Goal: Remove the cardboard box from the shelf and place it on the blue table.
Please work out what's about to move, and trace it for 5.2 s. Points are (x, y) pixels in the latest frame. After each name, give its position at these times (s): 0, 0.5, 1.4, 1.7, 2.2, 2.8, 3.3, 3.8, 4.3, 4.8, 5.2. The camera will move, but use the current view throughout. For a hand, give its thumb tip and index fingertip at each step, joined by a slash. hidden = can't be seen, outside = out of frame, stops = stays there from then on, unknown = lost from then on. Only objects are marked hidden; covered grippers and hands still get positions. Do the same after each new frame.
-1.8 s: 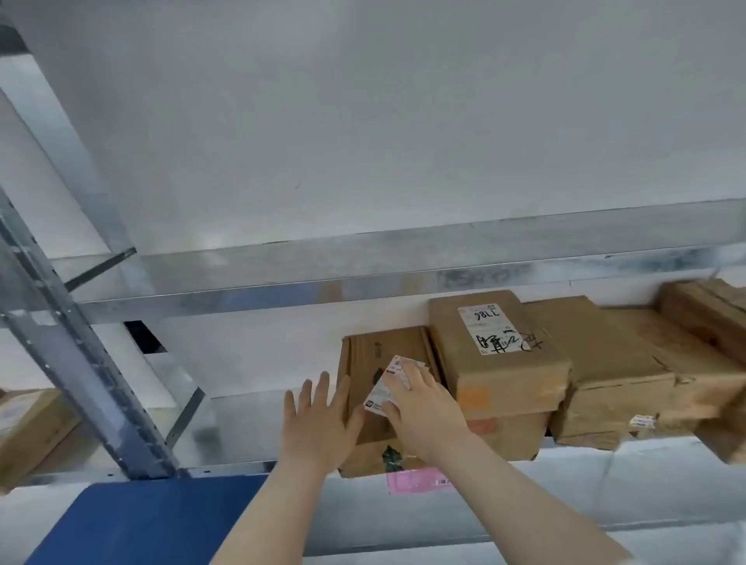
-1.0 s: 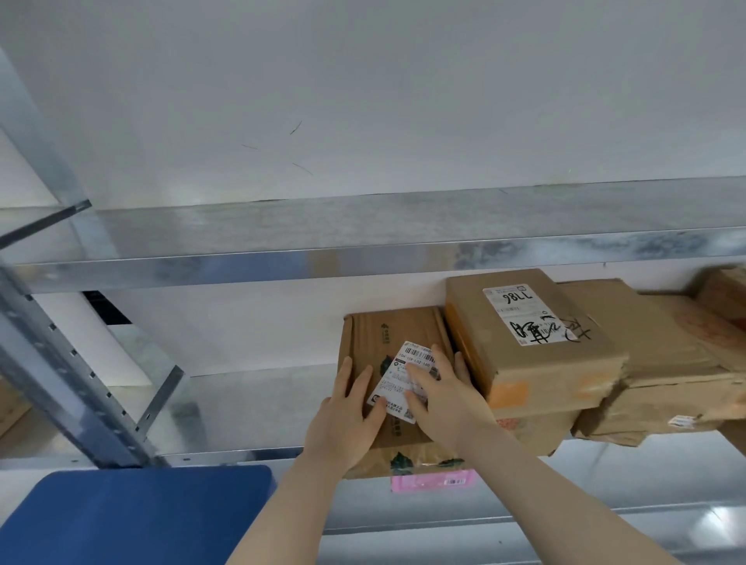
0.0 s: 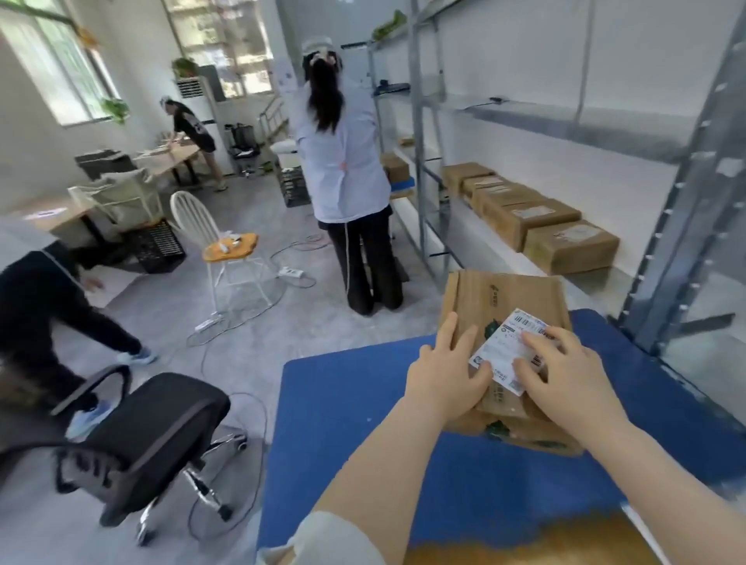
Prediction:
flat cardboard box with slanted label: (507, 355) (310, 395) (312, 377) stops
cardboard box with handwritten label and orange marks: hidden hidden hidden hidden hidden hidden hidden outside (432, 372) (399, 348) (398, 358)
left hand: (487, 360)/(473, 325) (300, 403)/(293, 378) (312, 361)/(307, 334) (536, 333)/(530, 293) unknown
right hand: (519, 359)/(523, 334) (319, 391)/(325, 371) (346, 367)/(357, 343) (627, 410)/(656, 386) unknown

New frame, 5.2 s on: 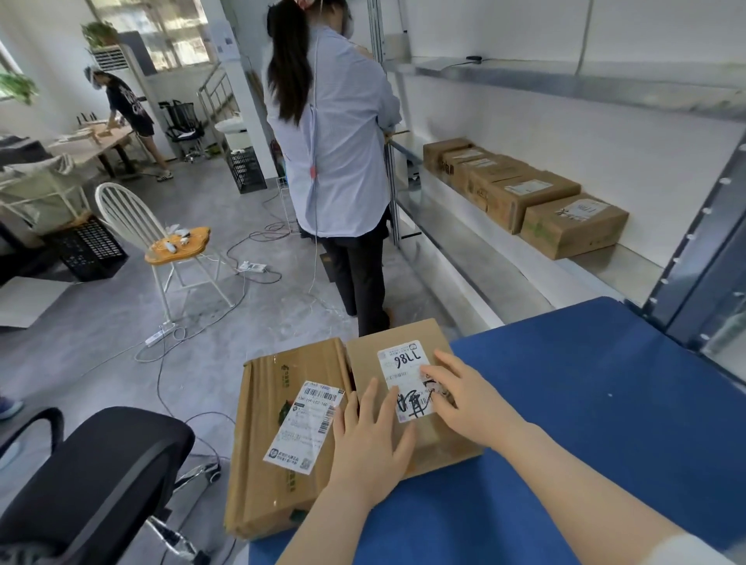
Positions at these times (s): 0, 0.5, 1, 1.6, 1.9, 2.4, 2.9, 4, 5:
plain creased cardboard box: hidden hidden hidden hidden hidden hidden hidden outside (534, 359)
left hand: (409, 421)/(393, 382) (426, 401)/(410, 360) outside unknown
right hand: (432, 391)/(421, 363) (475, 396)/(468, 358) unknown

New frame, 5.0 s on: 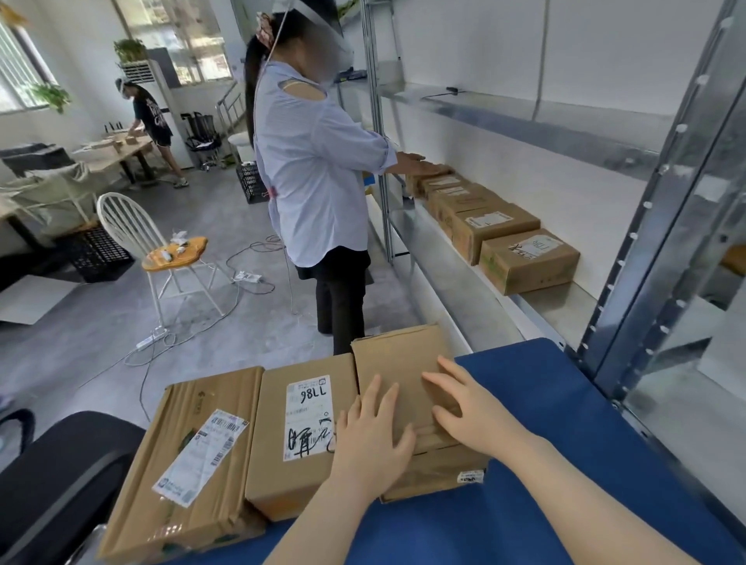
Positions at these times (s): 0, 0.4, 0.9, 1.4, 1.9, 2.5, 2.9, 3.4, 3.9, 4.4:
left hand: (410, 422)/(396, 381) (411, 424)/(398, 383) (702, 527)/(705, 451) unknown
right hand: (431, 406)/(420, 370) (432, 408)/(425, 369) outside unknown

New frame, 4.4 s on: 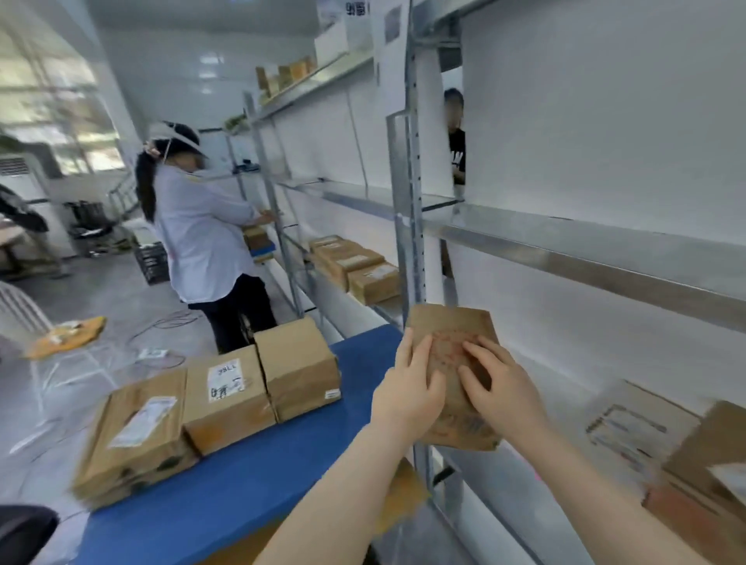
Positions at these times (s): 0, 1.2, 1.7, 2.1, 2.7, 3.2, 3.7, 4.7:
cardboard box with round red stamp: (452, 373) (354, 332) (352, 345) stops
left hand: (437, 369)/(431, 334) (352, 328)/(343, 315) (352, 338)/(344, 329) (348, 344)/(339, 335) (444, 338)/(450, 328) outside unknown
right hand: (461, 366)/(462, 342) (361, 325)/(357, 315) (359, 338)/(353, 325) (356, 337)/(351, 323) (495, 351)/(492, 337) outside unknown

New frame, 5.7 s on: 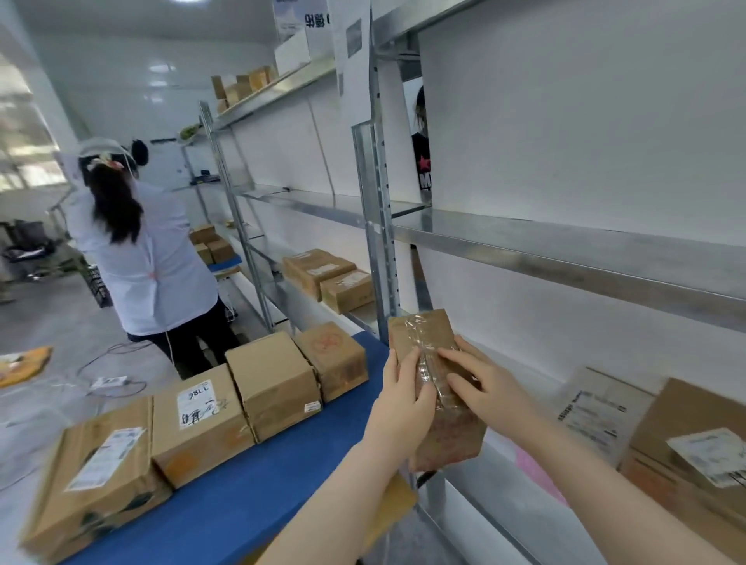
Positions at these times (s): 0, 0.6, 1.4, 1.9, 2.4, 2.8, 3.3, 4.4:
narrow taped cardboard box with red print: (435, 387) (383, 319) (369, 339) (366, 341) (357, 330) stops
left hand: (428, 376)/(422, 342) (383, 306)/(370, 290) (370, 324)/(358, 314) (371, 328)/(358, 319) (434, 339)/(439, 325) (709, 458)/(738, 442) unknown
right hand: (446, 372)/(435, 345) (388, 302)/(380, 290) (374, 322)/(366, 312) (374, 321)/(368, 314) (479, 336)/(476, 329) outside unknown

